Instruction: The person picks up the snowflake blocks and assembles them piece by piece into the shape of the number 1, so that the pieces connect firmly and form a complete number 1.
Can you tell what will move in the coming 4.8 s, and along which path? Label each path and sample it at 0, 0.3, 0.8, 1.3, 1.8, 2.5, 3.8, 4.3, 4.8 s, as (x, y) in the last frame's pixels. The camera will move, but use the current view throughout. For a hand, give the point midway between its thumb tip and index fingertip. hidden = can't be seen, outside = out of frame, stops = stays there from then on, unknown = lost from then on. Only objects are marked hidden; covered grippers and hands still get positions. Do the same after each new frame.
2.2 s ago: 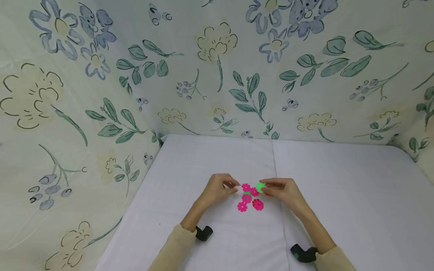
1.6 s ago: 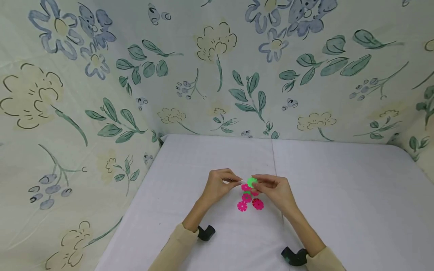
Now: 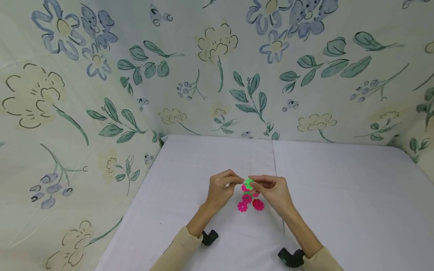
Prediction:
white snowflake block: (243, 184) (243, 184) (244, 184) (237, 185) (234, 186) (234, 188) (240, 185) stops
pink snowflake block: (258, 204) (258, 204) (258, 204) (258, 204) (259, 204) (262, 208) (258, 184) stops
left hand: (246, 181) (246, 183) (250, 185) (249, 188) (247, 189) (247, 191) (252, 188) stops
right hand: (255, 182) (254, 183) (258, 184) (261, 187) (264, 205) (264, 211) (263, 186) stops

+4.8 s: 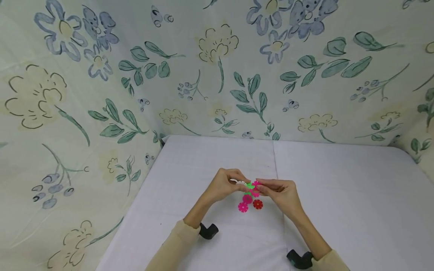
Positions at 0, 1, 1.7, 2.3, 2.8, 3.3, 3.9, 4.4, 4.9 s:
white snowflake block: (241, 183) (236, 185) (227, 184) (223, 184) (223, 186) (223, 186) (223, 184) (227, 182) (229, 181)
green snowflake block: (250, 186) (244, 184) (235, 184) (230, 184) (230, 187) (229, 187) (230, 184) (235, 183) (235, 181)
pink snowflake block: (256, 184) (251, 186) (245, 187) (238, 187) (236, 188) (237, 187) (237, 186) (243, 184) (243, 183)
pink snowflake block: (256, 193) (256, 193) (256, 193) (255, 192) (253, 195) (252, 197) (254, 191) (255, 183) (253, 182)
left hand: (253, 186) (255, 186) (247, 187) (242, 187) (241, 189) (241, 189) (241, 187) (246, 185) (247, 184)
right hand: (263, 185) (259, 185) (263, 185) (256, 194) (251, 199) (249, 201) (256, 192) (260, 184) (258, 184)

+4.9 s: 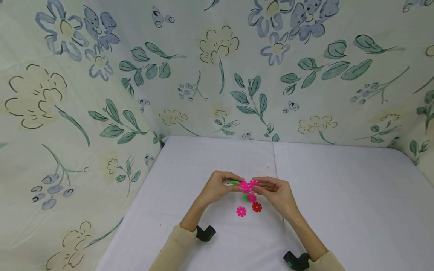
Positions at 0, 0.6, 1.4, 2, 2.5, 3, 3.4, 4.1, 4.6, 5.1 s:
green snowflake block: (235, 182) (236, 183) (235, 186) (232, 185) (224, 184) (223, 186) (224, 186) (227, 186) stops
pink snowflake block: (243, 184) (244, 186) (243, 187) (240, 186) (232, 185) (230, 186) (231, 187) (235, 186) stops
pink snowflake block: (253, 184) (251, 186) (249, 188) (247, 187) (239, 186) (237, 188) (239, 189) (242, 188) stops
pink snowflake block: (252, 198) (252, 198) (252, 198) (252, 198) (252, 198) (252, 198) (252, 198) (251, 187) stops
right hand: (258, 185) (257, 187) (256, 186) (255, 185) (261, 188) (256, 196) (256, 198) (258, 188) stops

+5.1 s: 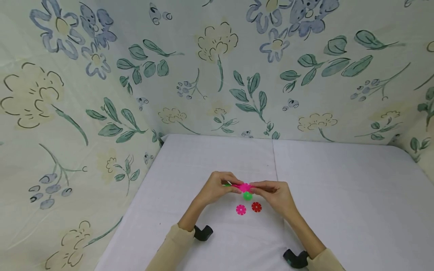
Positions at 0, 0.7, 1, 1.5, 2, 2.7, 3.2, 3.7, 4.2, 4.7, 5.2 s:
pink snowflake block: (235, 185) (235, 186) (234, 185) (231, 186) (230, 186) (222, 184) (221, 184) (221, 184) (222, 185) (223, 185) hidden
pink snowflake block: (243, 187) (242, 189) (241, 187) (239, 186) (237, 186) (229, 184) stops
pink snowflake block: (249, 187) (247, 188) (247, 186) (245, 187) (244, 187) (236, 185) (235, 185) (235, 186) stops
green snowflake block: (248, 196) (248, 196) (248, 196) (248, 196) (248, 196) (248, 196) (246, 196) (246, 196) (250, 196) (250, 186) (246, 186)
right hand: (256, 188) (254, 190) (253, 188) (253, 186) (252, 185) (255, 187) (251, 195) (251, 197) (255, 195) (256, 185) (253, 186)

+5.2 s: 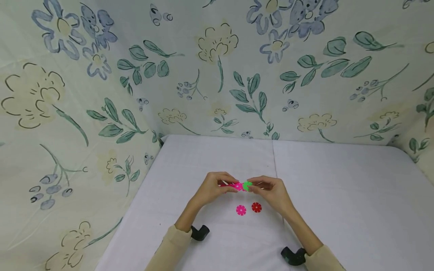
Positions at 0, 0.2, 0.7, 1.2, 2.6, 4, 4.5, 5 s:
pink snowflake block: (231, 185) (231, 185) (231, 186) hidden (227, 186) (220, 182) stops
pink snowflake block: (238, 187) (238, 186) (238, 187) (239, 187) (233, 186) (227, 182) stops
green snowflake block: (247, 186) (247, 185) (246, 185) (246, 185) (243, 187) (235, 184) stops

